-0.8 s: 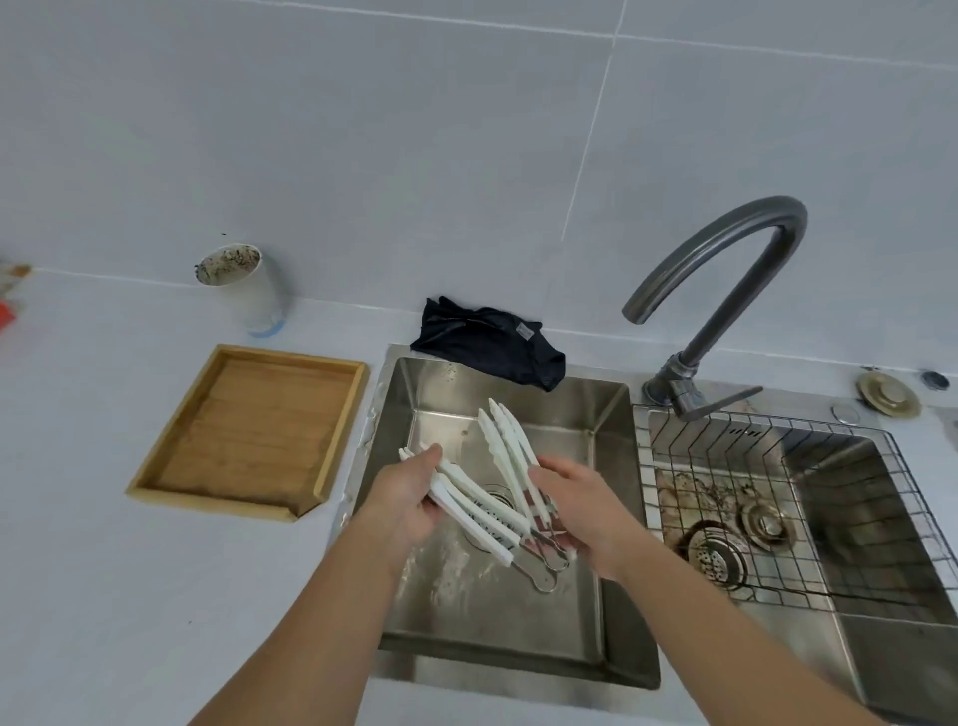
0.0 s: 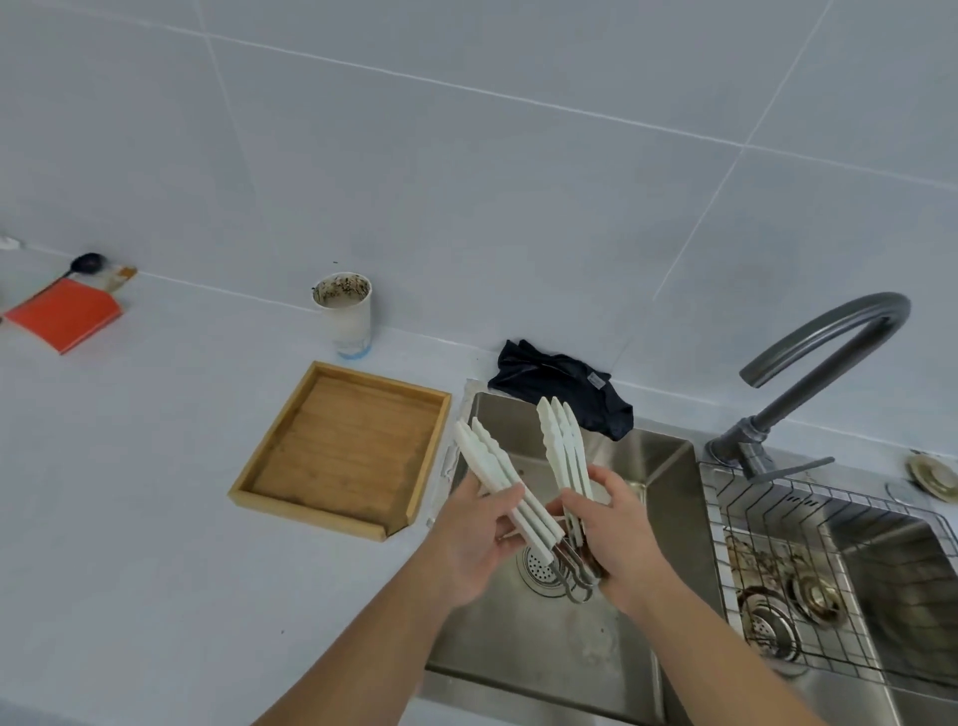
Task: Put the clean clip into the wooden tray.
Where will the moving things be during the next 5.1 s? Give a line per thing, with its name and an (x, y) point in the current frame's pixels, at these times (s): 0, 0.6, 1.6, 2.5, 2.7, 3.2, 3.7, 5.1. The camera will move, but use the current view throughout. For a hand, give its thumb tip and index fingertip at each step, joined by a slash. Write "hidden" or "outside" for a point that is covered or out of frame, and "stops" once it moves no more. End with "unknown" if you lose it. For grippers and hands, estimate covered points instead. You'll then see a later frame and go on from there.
bunch of white tongs: (512, 494) (394, 459) (327, 444) (327, 435) (329, 432) (331, 433) (335, 424) (330, 438)
bunch of white tongs: (572, 479) (453, 452) (375, 446) (373, 438) (374, 437) (378, 437) (380, 433) (376, 443)
left hand: (522, 489)/(518, 469) (410, 463)/(408, 452) (334, 439)/(339, 428) (325, 411)/(326, 402) (338, 423)/(330, 401) (337, 420)/(327, 404) (339, 424)/(323, 400) (323, 418)/(317, 399)
right hand: (559, 494)/(569, 465) (452, 465)/(458, 444) (355, 464)/(390, 433) (369, 447)/(389, 419) (367, 448)/(391, 418) (357, 451)/(397, 418) (355, 453)/(401, 411) (361, 453)/(400, 421)

